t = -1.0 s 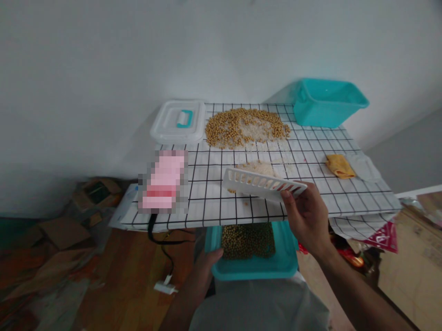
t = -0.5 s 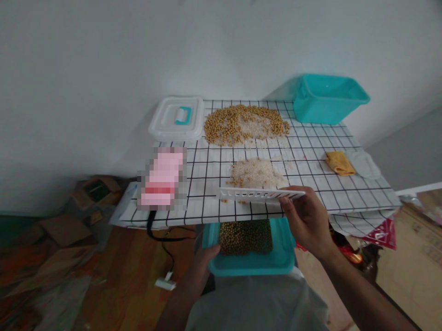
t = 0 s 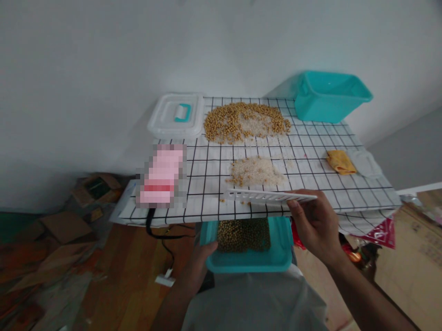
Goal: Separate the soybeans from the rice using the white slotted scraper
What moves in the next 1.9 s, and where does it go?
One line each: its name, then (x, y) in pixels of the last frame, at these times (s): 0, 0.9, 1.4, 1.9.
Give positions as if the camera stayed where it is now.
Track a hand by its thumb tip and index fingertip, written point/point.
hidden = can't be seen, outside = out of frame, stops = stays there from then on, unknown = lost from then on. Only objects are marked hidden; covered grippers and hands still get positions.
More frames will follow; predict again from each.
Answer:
left hand: (217, 238)/(218, 223) (216, 238)/(220, 227) (214, 238)/(215, 232) (214, 237)/(217, 225)

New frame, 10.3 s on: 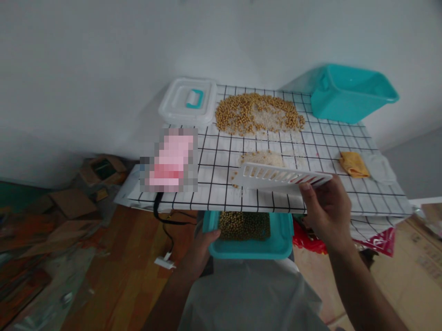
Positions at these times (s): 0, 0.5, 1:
white slotted scraper: (285, 177) (290, 196) (293, 196)
right hand: (302, 185)/(304, 181) (308, 201)/(311, 194) (311, 201)/(313, 194)

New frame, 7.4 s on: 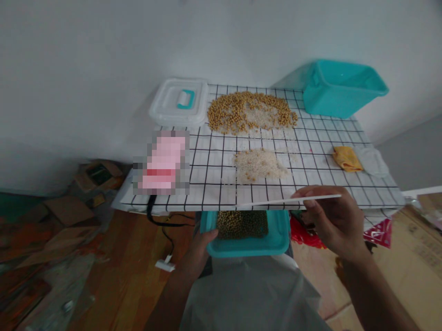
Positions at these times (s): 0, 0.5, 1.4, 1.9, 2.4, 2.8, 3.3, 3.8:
white slotted scraper: (290, 200) (287, 166) (295, 175) (297, 184) (300, 188) (301, 191) (302, 193) (306, 195)
teal plastic bin with soybeans: (245, 233) (254, 235) (255, 234) (256, 234) (258, 234) stops
left hand: (219, 226)/(224, 216) (228, 230)/(232, 221) (228, 231)/(230, 217) (231, 229)/(234, 218) (232, 229)/(235, 217) (233, 229)/(236, 215) stops
right hand: (307, 203)/(306, 197) (308, 171)/(310, 168) (316, 181)/(318, 176) (315, 189)/(316, 185) (318, 191)/(319, 187) (318, 195)/(319, 189) (319, 197)/(321, 191) (324, 200)/(327, 193)

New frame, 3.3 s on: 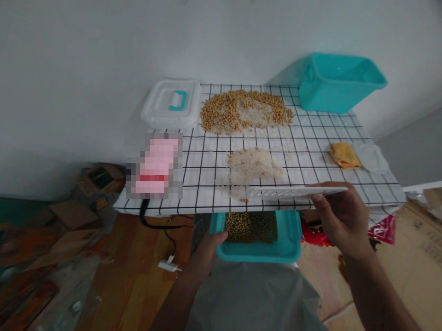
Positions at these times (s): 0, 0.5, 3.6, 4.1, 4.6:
white slotted scraper: (296, 193) (300, 195) (249, 136) (262, 144) (255, 146)
teal plastic bin with soybeans: (256, 234) (257, 235) hidden (256, 241) (246, 240)
right hand: (314, 197)/(315, 191) (319, 200)/(322, 193) (272, 125)/(269, 123) (288, 139)/(286, 141) (281, 146)/(278, 146)

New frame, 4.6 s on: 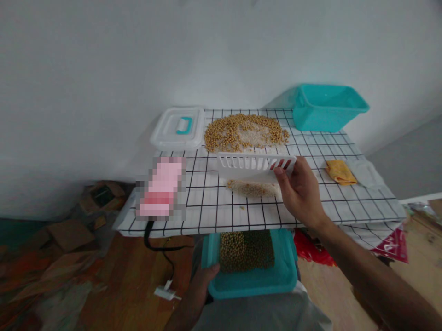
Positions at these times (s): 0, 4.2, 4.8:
white slotted scraper: (256, 168) (260, 204) (278, 190)
left hand: (218, 260)/(220, 261) (222, 256)/(223, 242) (223, 257)/(226, 243)
right hand: (278, 169)/(276, 168) (282, 206)/(280, 202) (299, 200)/(301, 195)

